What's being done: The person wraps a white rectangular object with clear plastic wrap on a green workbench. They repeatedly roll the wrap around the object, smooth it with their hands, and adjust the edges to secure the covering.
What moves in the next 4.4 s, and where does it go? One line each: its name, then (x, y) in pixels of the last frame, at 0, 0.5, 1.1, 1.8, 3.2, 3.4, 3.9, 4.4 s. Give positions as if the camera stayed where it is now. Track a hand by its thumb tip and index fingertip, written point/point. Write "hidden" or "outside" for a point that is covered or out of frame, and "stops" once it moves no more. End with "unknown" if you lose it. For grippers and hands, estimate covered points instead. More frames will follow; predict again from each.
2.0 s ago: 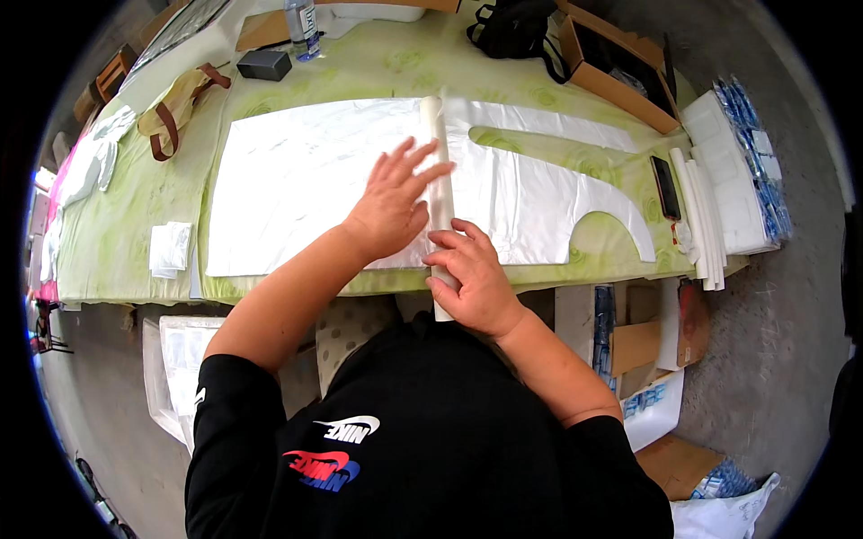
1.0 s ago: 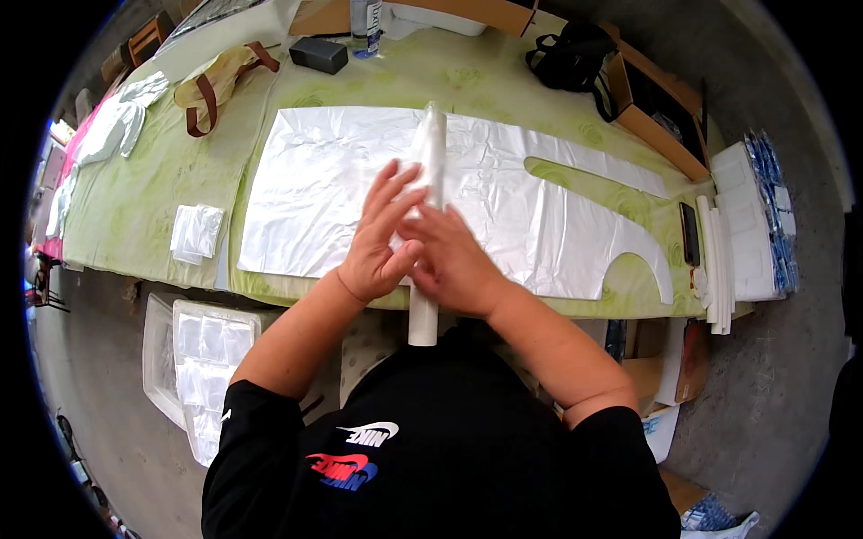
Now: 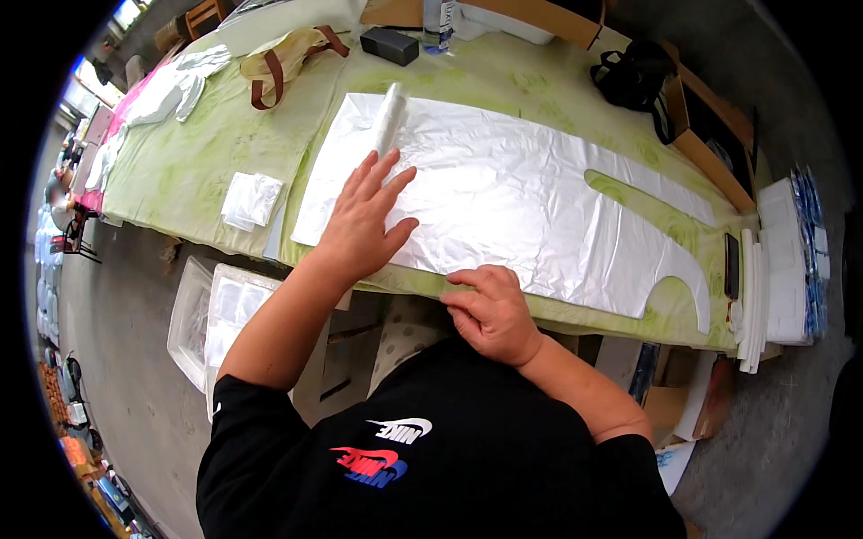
white rolling tube: (369, 191) (303, 176) (477, 204) (518, 199) (528, 196) (532, 190) (556, 189) (562, 192)
thin white plastic apron: (367, 175) (309, 159) (484, 175) (520, 166) (462, 217) (479, 217) (495, 228) (500, 278)
left hand: (403, 219)/(410, 170) (319, 176)/(294, 138) (491, 195)/(473, 144) (491, 156)/(465, 120) (487, 191)/(486, 175) (484, 241)/(491, 225) (495, 300)/(505, 287) (462, 344)/(468, 273)
right hand: (456, 312)/(450, 300) (476, 318)/(472, 309) (458, 310)/(469, 256) (517, 312)/(508, 259) (574, 261)/(584, 231) (577, 254)/(586, 225) (559, 273)/(563, 232) (510, 282)/(503, 275)

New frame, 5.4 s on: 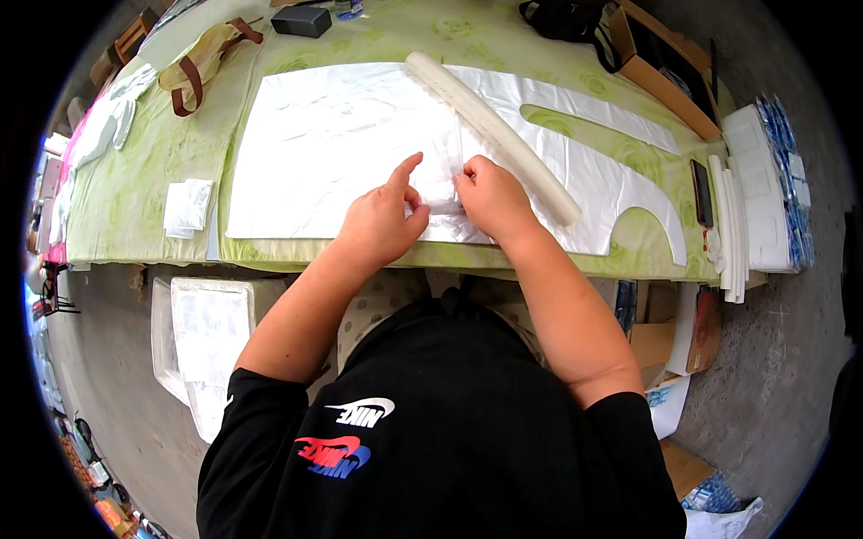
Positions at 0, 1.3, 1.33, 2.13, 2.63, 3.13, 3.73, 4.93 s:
white rolling tube: (498, 133) (498, 133) (498, 133) (498, 133) (498, 133) (498, 133) (494, 127) (511, 175)
thin white plastic apron: (442, 186) (449, 222) (451, 212) (453, 199) (412, 256) (211, 204) (190, 210) (190, 206)
thin white plastic apron: (418, 146) (418, 146) (418, 146) (418, 146) (418, 146) (418, 146) (418, 146) (495, 163)
left hand: (421, 213)/(416, 157) (420, 223)/(435, 200) (421, 218)/(432, 198) (448, 214)/(450, 168) (401, 274)/(397, 271) (212, 208)/(195, 194) (214, 211)/(213, 185) (568, 223)/(566, 212)
right hand: (459, 177)/(465, 182) (471, 226)/(471, 212) (471, 222)/(472, 212) (467, 193)/(469, 165) (433, 258)/(423, 228) (442, 270)/(431, 248) (515, 225)/(511, 200) (545, 281)/(556, 263)

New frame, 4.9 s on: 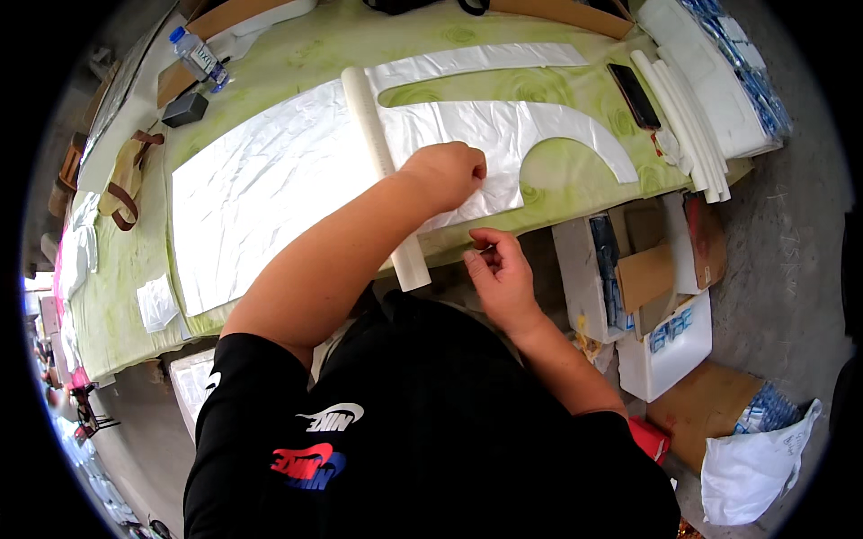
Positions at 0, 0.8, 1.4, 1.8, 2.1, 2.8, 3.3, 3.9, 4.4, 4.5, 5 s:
white rolling tube: (380, 164) (380, 164) (380, 164) (380, 164) (381, 174) (344, 183) (297, 197) (287, 208) (268, 214) (263, 217) (229, 235)
thin white plastic apron: (398, 155) (404, 137) (320, 162) (310, 184) (317, 180) (314, 187) (302, 195) (289, 192) (278, 194) (274, 196) (243, 211)
left hand: (476, 186)/(474, 176) (497, 138)/(483, 121) (235, 134)/(239, 126) (231, 195)/(217, 171) (359, 177)/(352, 140) (365, 181)/(365, 161) (317, 234)/(298, 192) (282, 235)/(264, 207) (268, 205)/(279, 178) (275, 218)/(287, 190) (245, 249)/(231, 215)
right hand: (466, 256)/(473, 234) (520, 131)/(534, 88) (544, 123)/(574, 101) (537, 134)/(547, 111) (422, 225)/(415, 201) (404, 195)/(396, 170) (364, 112)/(371, 70) (289, 233)/(277, 201) (276, 273)/(269, 249) (274, 278)/(268, 261) (318, 302)/(315, 294)

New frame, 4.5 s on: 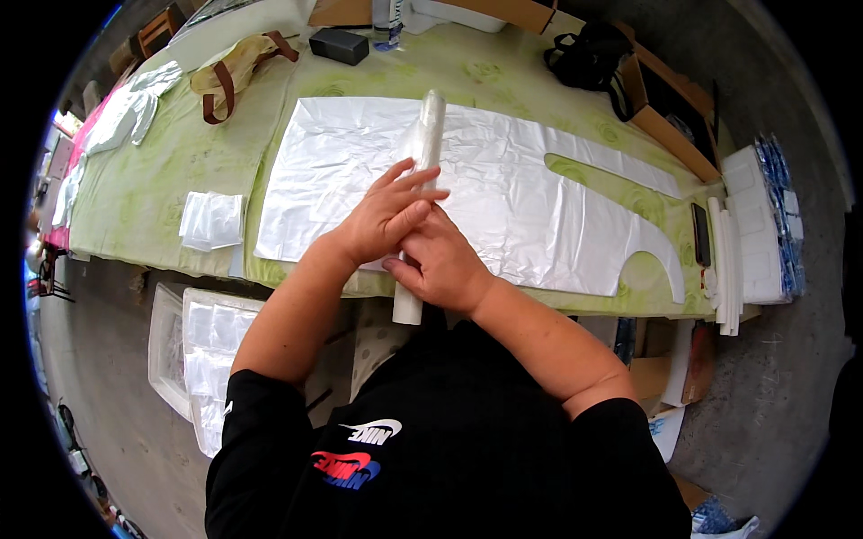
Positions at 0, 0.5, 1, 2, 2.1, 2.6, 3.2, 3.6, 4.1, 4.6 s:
white rolling tube: (419, 206) (348, 198) (270, 184) (456, 212) (469, 232) (521, 228) (532, 189) (544, 196) stops
thin white plastic apron: (384, 182) (341, 178) (276, 166) (446, 155) (430, 142) (430, 201) (463, 234) (475, 251) (484, 216) (476, 236)
left hand: (424, 212)/(439, 192) (356, 221)/(358, 180) (295, 186)/(259, 149) (454, 140)/(428, 101) (438, 122)/(414, 92) (447, 192)/(441, 166) (465, 314)/(473, 302) (451, 316)/(473, 294) (455, 253)/(458, 204) (473, 271)/(473, 215)
right hand: (394, 268)/(396, 248) (437, 310)/(439, 303) (466, 316)/(470, 310) (485, 327)/(480, 280) (509, 349)/(496, 304) (563, 323)/(572, 285) (575, 260)/(582, 223) (488, 283)/(481, 270) (496, 239)/(494, 240) (488, 239)/(489, 231)

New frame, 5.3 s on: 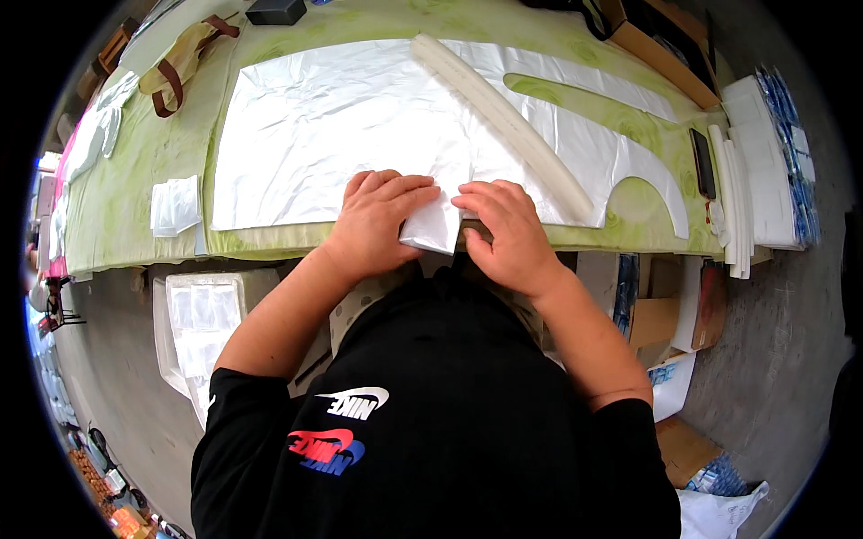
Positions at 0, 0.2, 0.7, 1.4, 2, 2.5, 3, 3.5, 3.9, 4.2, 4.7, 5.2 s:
white rolling tube: (508, 120) (508, 120) (508, 120) (508, 120) (508, 120) (508, 120) (495, 114) (520, 150) (515, 147) (525, 153) stops
thin white plastic apron: (436, 218) (445, 203) (451, 167) (442, 192) (280, 211) (186, 204) (174, 205) stops
thin white plastic apron: (425, 135) (425, 135) (425, 135) (425, 135) (425, 135) (425, 135) (425, 135) (425, 135) (425, 135) (460, 139) (480, 137) (487, 121)
left hand: (416, 234)/(434, 192) (416, 205)/(429, 183) (419, 180)/(421, 138) (412, 272)/(406, 259) (281, 231)/(282, 225) (217, 202)/(207, 176) (192, 204)/(190, 179) (385, 185)/(399, 148) (563, 211)/(574, 184) (562, 199)/(555, 185) (560, 180)/(554, 176) (622, 142)/(608, 126)
right hand: (472, 234)/(462, 203) (472, 219)/(464, 196) (469, 193)/(479, 194) (446, 210)/(453, 168) (432, 252)/(430, 213) (432, 247)/(428, 216) (513, 206)/(520, 174) (515, 239)/(537, 205) (507, 253)/(531, 218) (534, 261)/(547, 236) (592, 176)/(607, 154) (600, 167)/(615, 135)

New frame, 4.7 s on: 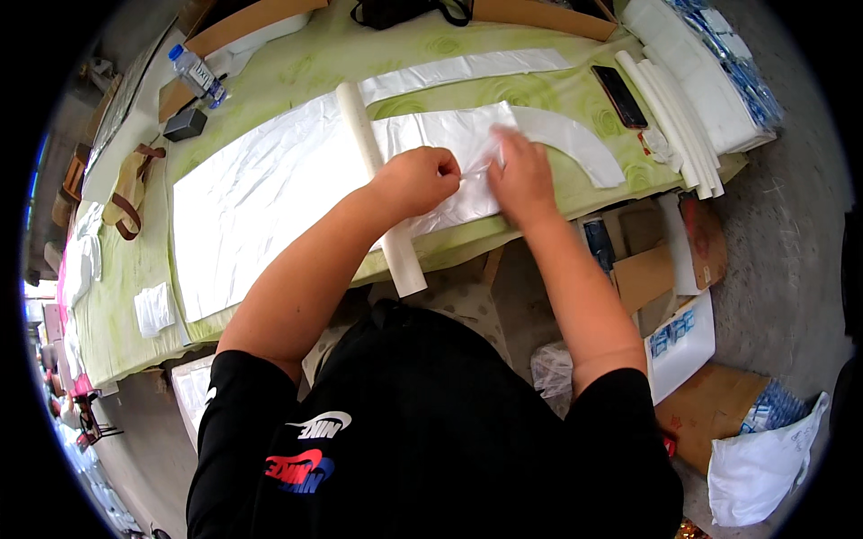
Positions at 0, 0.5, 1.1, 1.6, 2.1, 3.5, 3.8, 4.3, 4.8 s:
white rolling tube: (378, 181) (378, 181) (378, 181) (374, 186) (352, 190) (286, 212) (273, 223) (242, 237) (192, 259)
thin white plastic apron: (391, 168) (390, 151) (310, 202) (314, 194) (316, 193) (317, 202) (306, 199) (284, 205) (237, 231)
left hand: (451, 181)/(448, 180) (498, 115)/(483, 107) (222, 210)/(219, 205) (365, 191)/(355, 149) (368, 195)/(381, 170) (319, 234)/(310, 223) (292, 230)/(279, 215) (266, 241)/(283, 210) (243, 268)/(226, 229)
right hand: (489, 162)/(496, 134) (494, 150)/(490, 112) (536, 130)/(551, 110) (425, 225)/(418, 199) (390, 270)/(377, 247) (400, 147)/(410, 111) (323, 239)/(296, 203) (290, 305)/(279, 293) (320, 317)/(312, 311)

